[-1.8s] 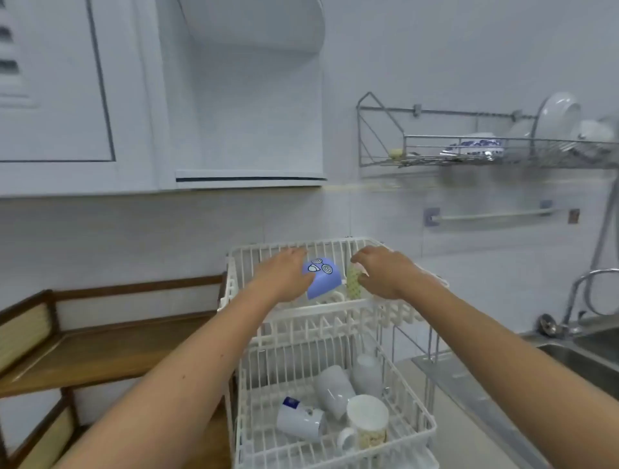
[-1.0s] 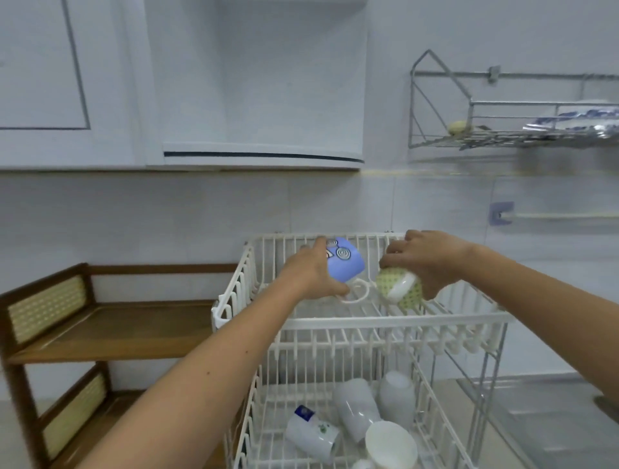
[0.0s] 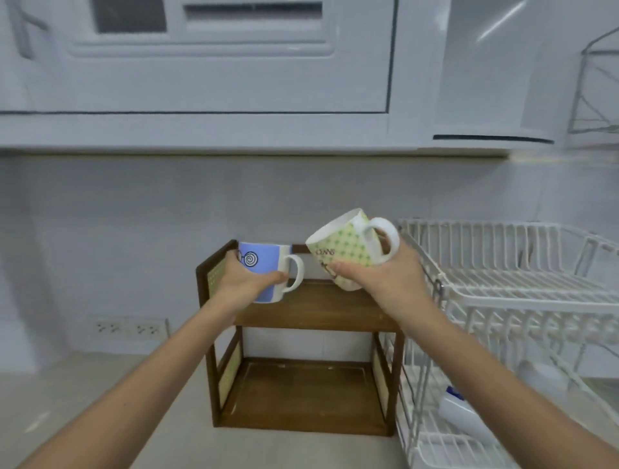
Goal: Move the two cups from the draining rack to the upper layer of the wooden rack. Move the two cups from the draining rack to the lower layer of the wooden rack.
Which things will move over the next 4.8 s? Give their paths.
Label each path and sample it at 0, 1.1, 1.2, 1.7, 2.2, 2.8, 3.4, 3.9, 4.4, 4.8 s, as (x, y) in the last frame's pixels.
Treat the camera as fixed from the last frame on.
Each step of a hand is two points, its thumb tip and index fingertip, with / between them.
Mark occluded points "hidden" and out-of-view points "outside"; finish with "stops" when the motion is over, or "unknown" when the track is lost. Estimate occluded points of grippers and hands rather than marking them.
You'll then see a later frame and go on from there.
blue cartoon-face mug: (263, 271) (253, 279) (253, 279) (252, 277) (252, 282) stops
green patterned anchor mug: (345, 250) (308, 280) (313, 284) (306, 281) stops
small white mug with blue label: (462, 414) (462, 414) (462, 414) (462, 414) (462, 414) (468, 411) (460, 407) (475, 404) outside (268, 435)
cream patterned mug: (553, 438) (553, 438) (553, 438) (553, 438) (553, 438) (545, 453) (554, 444) (554, 430) (524, 466) outside
left hand: (288, 274)/(258, 259) (269, 288)/(237, 271) (270, 289)/(238, 271) (264, 294)/(235, 276) (391, 424)/(402, 399) (477, 416)/(442, 410) (481, 399)/(444, 414) (504, 429)/(463, 386) outside/(400, 449) (286, 445)/(265, 409)
right hand: (332, 267)/(356, 232) (296, 284)/(327, 269) (300, 291)/(330, 269) (305, 298)/(332, 273) (452, 431)/(449, 395) (582, 465)/(528, 415) (548, 456)/(527, 409) (559, 439)/(538, 391) outside/(503, 426) outside/(354, 450)

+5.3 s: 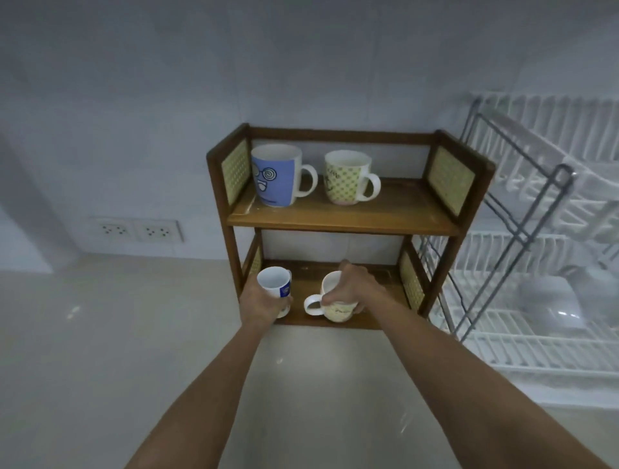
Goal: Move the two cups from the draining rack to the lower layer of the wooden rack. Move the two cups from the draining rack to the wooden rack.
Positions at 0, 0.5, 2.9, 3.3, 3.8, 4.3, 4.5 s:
cream patterned mug: (338, 298) (328, 281) (334, 276) stops
small white Jotun cup: (549, 305) hidden (557, 293) outside (463, 369) (357, 312) (363, 301)
large white Jotun mug: (595, 293) hidden (595, 295) outside outside (441, 198) (423, 174)
left hand: (293, 299)/(266, 276) (296, 290)/(272, 269) (592, 304)/(521, 275) outside/(610, 290) (489, 418)/(435, 319) (386, 335)/(341, 279) (390, 321)/(345, 269)
right hand: (320, 304)/(339, 274) (316, 283)/(331, 259) (606, 306)/(601, 291) outside (576, 399)/outside (403, 209)/(463, 181) (391, 180)/(447, 160)

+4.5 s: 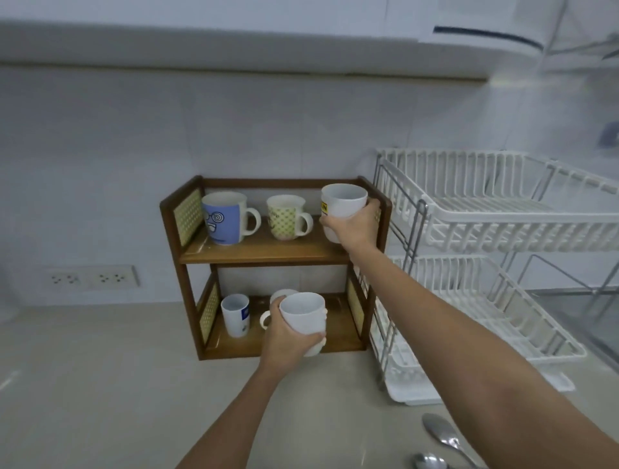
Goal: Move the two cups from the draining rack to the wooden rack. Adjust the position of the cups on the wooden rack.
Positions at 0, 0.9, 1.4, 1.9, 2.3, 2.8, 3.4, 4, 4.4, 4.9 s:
blue cartoon-face mug: (225, 217) (225, 217) (225, 217) (225, 217) (225, 217) (226, 223) (221, 223) (212, 206) stops
small white Jotun cup: (305, 321) (320, 308) (332, 304) stops
left hand: (328, 336)/(289, 295) (339, 315)/(306, 287) (350, 314)/(317, 294) (345, 317)/(315, 293) (295, 316)/(304, 311) (244, 211)/(248, 184) (242, 211)/(233, 191) (291, 212)/(283, 194) (289, 213)/(285, 191) (304, 206)/(284, 187)
right hand: (318, 216)/(361, 199) (337, 381)/(349, 354) (327, 408)/(345, 372) (327, 408)/(346, 372) (323, 375)/(320, 357) (273, 202)/(289, 190) (270, 214)/(275, 191) (320, 215)/(318, 192) (341, 215)/(319, 199) (328, 210)/(326, 190)

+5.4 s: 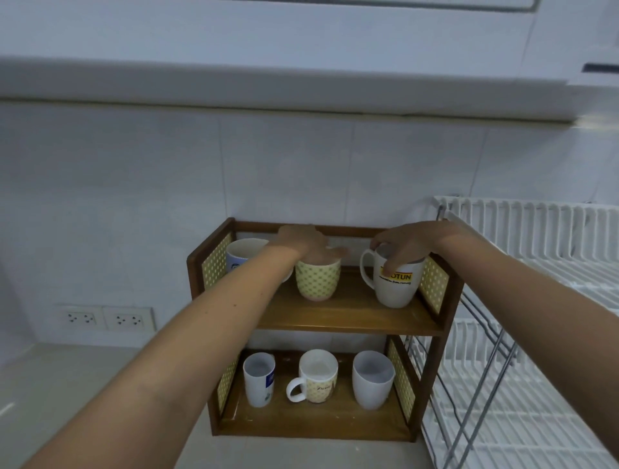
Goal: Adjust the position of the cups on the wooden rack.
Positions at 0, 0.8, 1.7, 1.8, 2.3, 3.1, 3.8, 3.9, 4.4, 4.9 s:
blue cartoon-face mug: (244, 256) (244, 256) (252, 274) (251, 274) (259, 272) (263, 266) stops
left hand: (351, 255)/(329, 238) (348, 260)/(319, 238) (249, 277)/(276, 245) (263, 272)/(269, 241) (267, 275)/(272, 236) (285, 319)/(289, 299) (267, 378)/(273, 357) (265, 383)/(271, 352) (261, 383)/(274, 353) (264, 379)/(265, 350)
right hand: (382, 272)/(370, 244) (388, 273)/(370, 248) (317, 271)/(321, 244) (317, 271)/(322, 242) (319, 272)/(320, 238) (317, 311)/(316, 299) (333, 386)/(305, 355) (331, 386)/(305, 354) (327, 395)/(309, 351) (325, 388)/(319, 337)

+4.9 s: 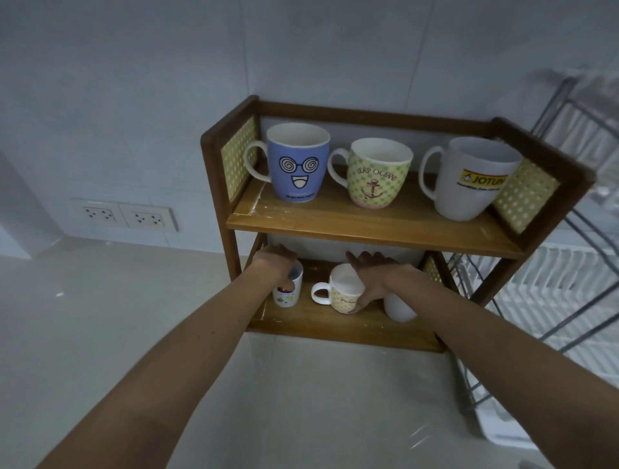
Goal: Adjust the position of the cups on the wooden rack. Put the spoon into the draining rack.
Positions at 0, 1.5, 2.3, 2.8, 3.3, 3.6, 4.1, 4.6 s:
oval metal spoon: hidden outside outside outside outside outside outside (583, 426)
left hand: (293, 286)/(293, 258) (347, 302)/(351, 256) (351, 294)/(348, 253) (370, 409)/(373, 376) outside outside outside outside
right hand: (357, 299)/(352, 249) (419, 307)/(383, 280) (392, 306)/(383, 262) (411, 386)/(403, 349) outside outside outside outside

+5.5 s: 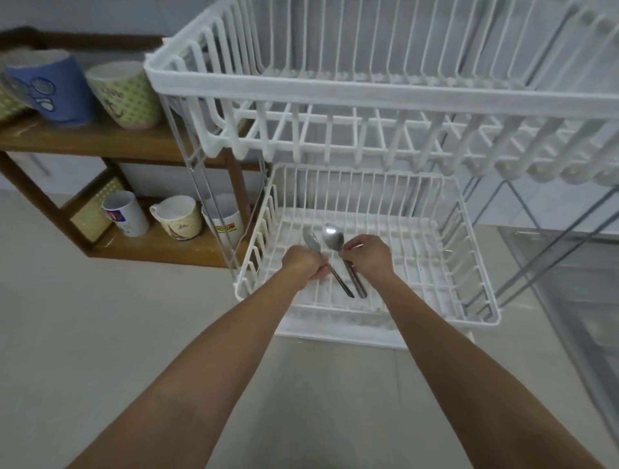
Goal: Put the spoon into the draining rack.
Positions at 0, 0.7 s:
right hand: (340, 253)/(343, 251) (349, 244)/(345, 246)

